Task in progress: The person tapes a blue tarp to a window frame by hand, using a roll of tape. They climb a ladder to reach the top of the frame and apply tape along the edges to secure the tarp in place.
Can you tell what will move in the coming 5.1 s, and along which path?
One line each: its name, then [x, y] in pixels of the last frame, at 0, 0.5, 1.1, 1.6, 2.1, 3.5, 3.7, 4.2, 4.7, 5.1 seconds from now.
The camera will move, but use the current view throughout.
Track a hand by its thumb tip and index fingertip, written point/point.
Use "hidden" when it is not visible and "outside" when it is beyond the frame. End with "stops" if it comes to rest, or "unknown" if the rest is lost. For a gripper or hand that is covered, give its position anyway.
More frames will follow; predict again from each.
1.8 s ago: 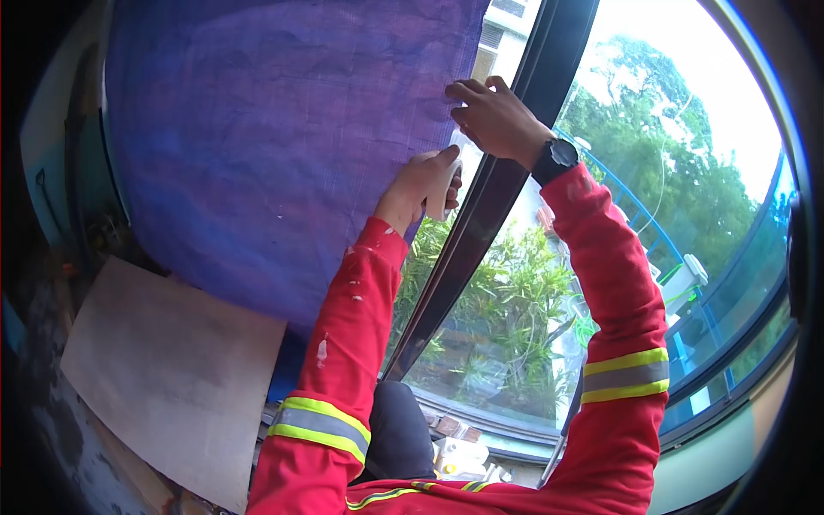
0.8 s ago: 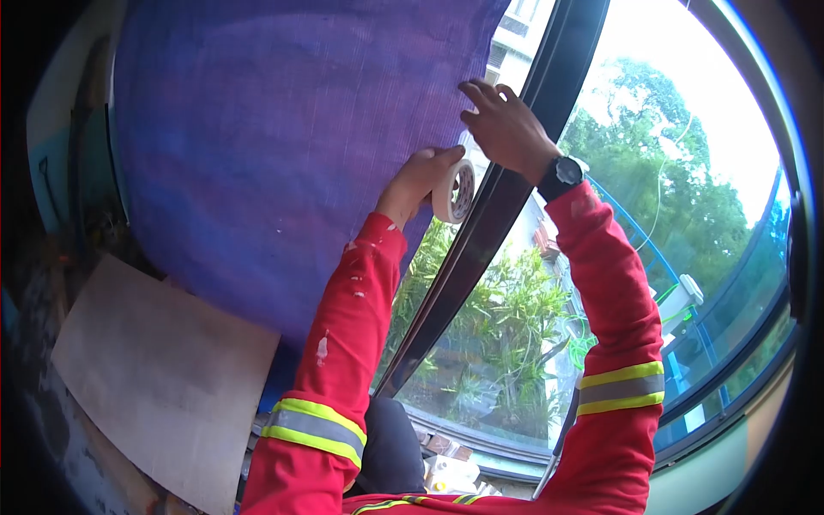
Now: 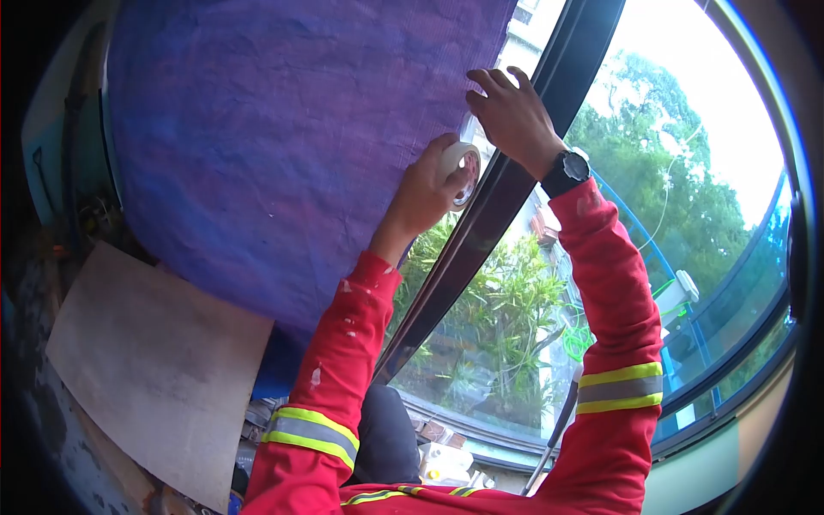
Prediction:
roll of beige masking tape: [458, 174] [437, 232] [417, 226] [408, 225] [410, 223] hidden [433, 221] [414, 227] stops
left hand: [464, 168]/[456, 139] [453, 222]/[439, 194] [445, 231]/[437, 198] [441, 224]/[426, 185] [447, 221]/[437, 182] unknown

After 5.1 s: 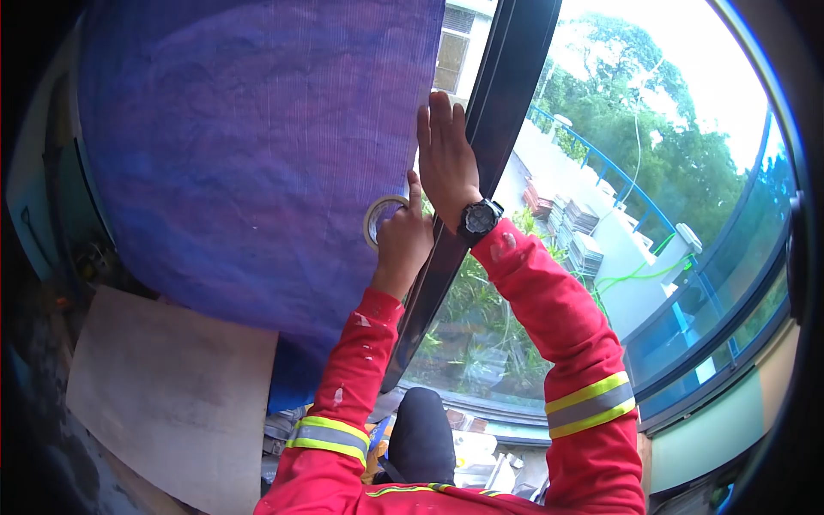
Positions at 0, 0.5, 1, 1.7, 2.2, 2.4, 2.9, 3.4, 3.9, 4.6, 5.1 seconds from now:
roll of beige masking tape: [389, 221] [389, 220] [389, 221] [389, 220] [394, 221] [393, 222] [392, 222] [392, 221] [389, 220] [384, 254] hidden
right hand: [428, 154]/[428, 108] [432, 143]/[418, 102] [426, 165]/[419, 121] [439, 150]/[422, 120] [421, 146]/[405, 113] [425, 151]/[405, 108] [432, 106]/[411, 73] [429, 140]/[402, 122] [421, 164]/[403, 128] [418, 160]/[401, 126] [416, 167]/[403, 130]

